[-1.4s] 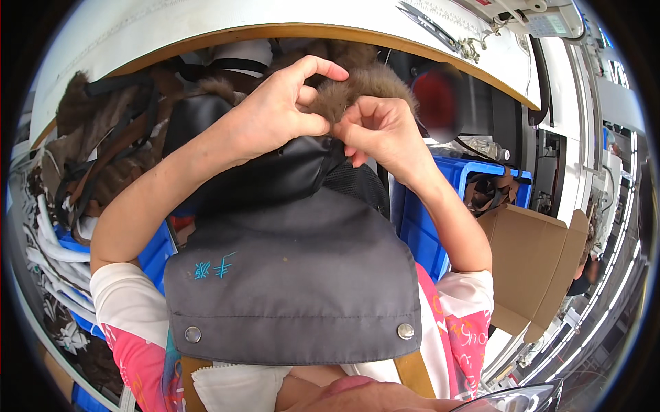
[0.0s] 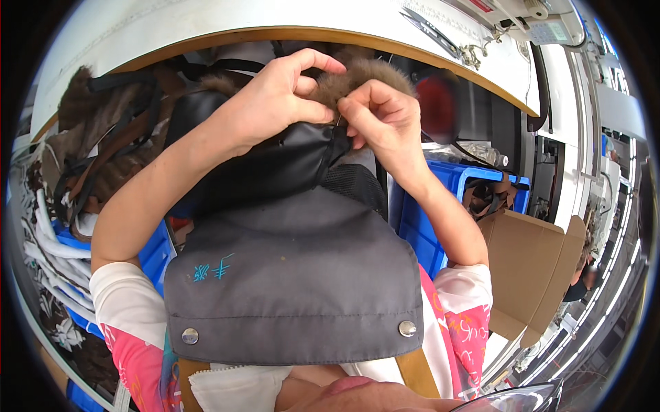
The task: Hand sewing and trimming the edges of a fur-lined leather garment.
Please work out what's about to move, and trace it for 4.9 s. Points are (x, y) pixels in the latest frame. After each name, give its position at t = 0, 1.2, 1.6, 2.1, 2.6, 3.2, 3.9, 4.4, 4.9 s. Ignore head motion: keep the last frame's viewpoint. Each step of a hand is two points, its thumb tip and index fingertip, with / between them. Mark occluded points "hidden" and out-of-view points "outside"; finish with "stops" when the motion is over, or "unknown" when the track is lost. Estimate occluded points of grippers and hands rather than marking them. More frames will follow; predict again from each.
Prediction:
black leather hat with brown fur lining: (273, 152) (276, 160) (274, 153) (271, 160) (273, 156) (271, 152) (268, 138) (267, 136) (280, 132)
sewing needle with black thread: (339, 121) (343, 120) (334, 115) (332, 109) (328, 113) (351, 76) hidden hidden hidden
left hand: (331, 113)/(342, 75) (335, 117)/(349, 71) (319, 114)/(326, 74) (313, 135)/(324, 108) (314, 133)/(323, 111) (314, 136)/(320, 111) (314, 91)/(275, 102) (323, 90)/(289, 105) (329, 137)/(316, 128)
right hand: (345, 104)/(345, 119) (349, 100)/(344, 113) (344, 100)/(347, 113) (340, 94)/(345, 109) (336, 106)/(341, 120) (365, 56)/(358, 67) outside unknown

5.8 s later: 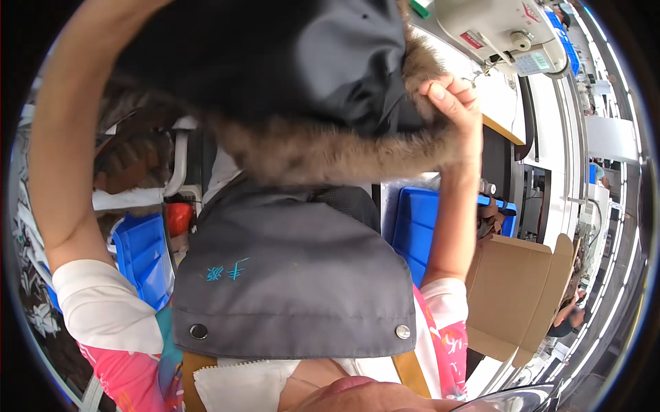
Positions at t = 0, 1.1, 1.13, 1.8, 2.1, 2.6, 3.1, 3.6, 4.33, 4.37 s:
black leather hat with brown fur lining: (294, 72) (306, 57) (308, 58) (312, 69) (302, 78) stops
sewing needle with black thread: hidden hidden hidden hidden hidden hidden hidden (413, 121) (413, 140) (412, 141)
left hand: outside (341, 121)/(358, 106) (342, 121)/(359, 106) (327, 133)/(333, 120) (310, 142)/(330, 128) (309, 133)/(324, 128) (321, 142)/(327, 136) (316, 144)/(330, 135) (327, 149)/(333, 134) (330, 150)/(335, 133)
right hand: (420, 91)/(413, 91) (370, 137)/(371, 137) (371, 137)/(370, 137) (372, 136)/(374, 136) (375, 127)/(372, 131) (377, 127)/(373, 129) (384, 132)/(381, 130) (413, 129)/(408, 119) (403, 153)/(407, 150) (403, 156)/(407, 152)

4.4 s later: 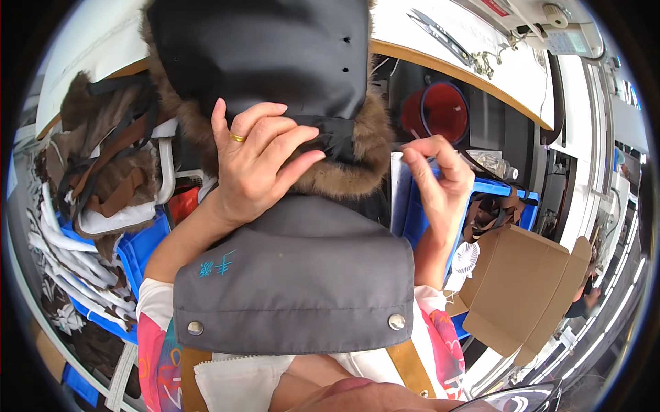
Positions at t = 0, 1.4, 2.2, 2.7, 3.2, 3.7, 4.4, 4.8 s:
black leather hat with brown fur lining: (266, 72) (270, 68) (272, 146) (274, 152) (275, 161) stops
sewing needle with black thread: (416, 135) hidden hidden (354, 126) (351, 145) (346, 147) (342, 145) (340, 145)
left hand: (311, 153)/(312, 137) (326, 133)/(327, 113) (325, 158)/(314, 106) (336, 114)/(299, 106) (337, 126)/(306, 123) (318, 153)/(320, 122) stops
right hand: (404, 154)/(408, 150) (400, 142)/(391, 136) (414, 119)/(409, 117) (366, 139)/(360, 130) (366, 157)/(366, 150) (361, 159)/(359, 151) stops

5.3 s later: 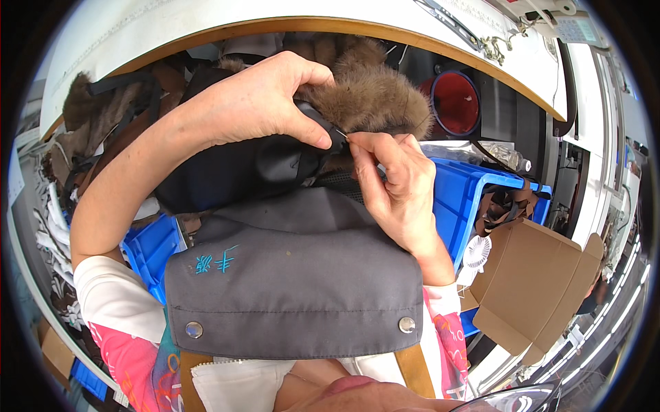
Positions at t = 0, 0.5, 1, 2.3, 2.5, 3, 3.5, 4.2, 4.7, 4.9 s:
left hand: (325, 146)/(328, 115) (313, 122)/(309, 117) (316, 126)/(321, 121) (317, 123)/(320, 118) (317, 124)/(320, 119) (315, 125)/(318, 122) (315, 124)/(318, 123) (318, 122)/(310, 122) (319, 120)/(320, 123) (319, 119)/(316, 121)
right hand: (359, 153)/(355, 145) (341, 150)/(343, 145) (338, 147)/(340, 150) (352, 151)/(353, 142) (352, 147)/(349, 141) (342, 153)/(346, 153) (346, 149)/(349, 145) (354, 151)/(357, 142) (341, 150)/(348, 148) (354, 152)/(362, 151)

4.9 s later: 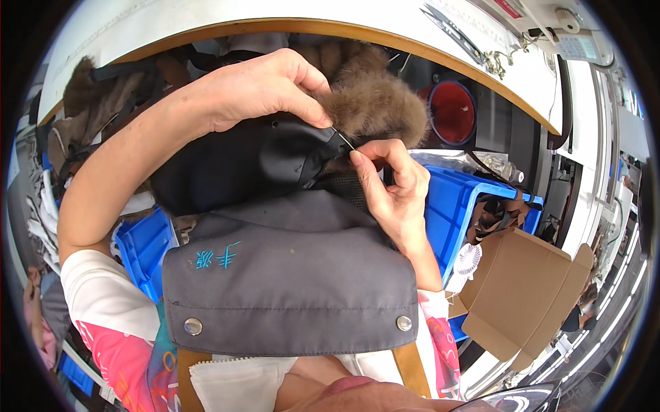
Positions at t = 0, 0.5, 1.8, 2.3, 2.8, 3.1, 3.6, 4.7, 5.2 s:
black leather hat with brown fur lining: (270, 141) (270, 141) (272, 135) (270, 137) (274, 133) (268, 111) stops
metal thread snips on a tether: (455, 34) (455, 34) (455, 34) (455, 34) (455, 34) (455, 34) (455, 34) (365, 94) (365, 96)
left hand: (326, 121)/(322, 123) (326, 118)/(331, 121) (323, 104)/(334, 102) (328, 123)/(339, 101) (353, 115)/(371, 95) (350, 87)/(348, 93) (334, 38)/(334, 62) (353, 40)/(348, 67) (352, 39)/(349, 62)
right hand: (357, 156)/(365, 155) (358, 150)/(367, 137) outside unknown

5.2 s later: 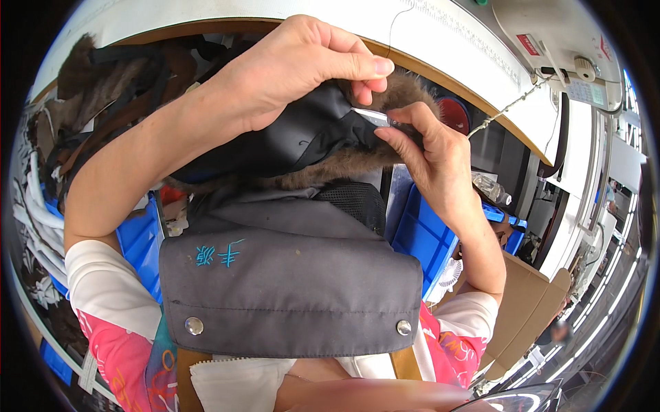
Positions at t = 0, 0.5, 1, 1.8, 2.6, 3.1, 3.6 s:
black leather hat with brown fur lining: (289, 129) (289, 129) (263, 112) (216, 139) (211, 139) (231, 124) (236, 115)
metal thread snips on a tether: (382, 119) (470, 51) stops
left hand: (389, 69)/(379, 90) (292, 44)/(293, 21) (214, 186)/(210, 158) (137, 151)/(112, 115) (235, 208)/(228, 199) (252, 186)/(251, 182) (274, 183)/(280, 181)
right hand: (382, 133)/(400, 121) (447, 54)/(459, 39) (368, 59)/(380, 60) (355, 184)/(346, 141) (299, 148)/(293, 140) (320, 136)/(302, 132) (326, 134)/(302, 125)

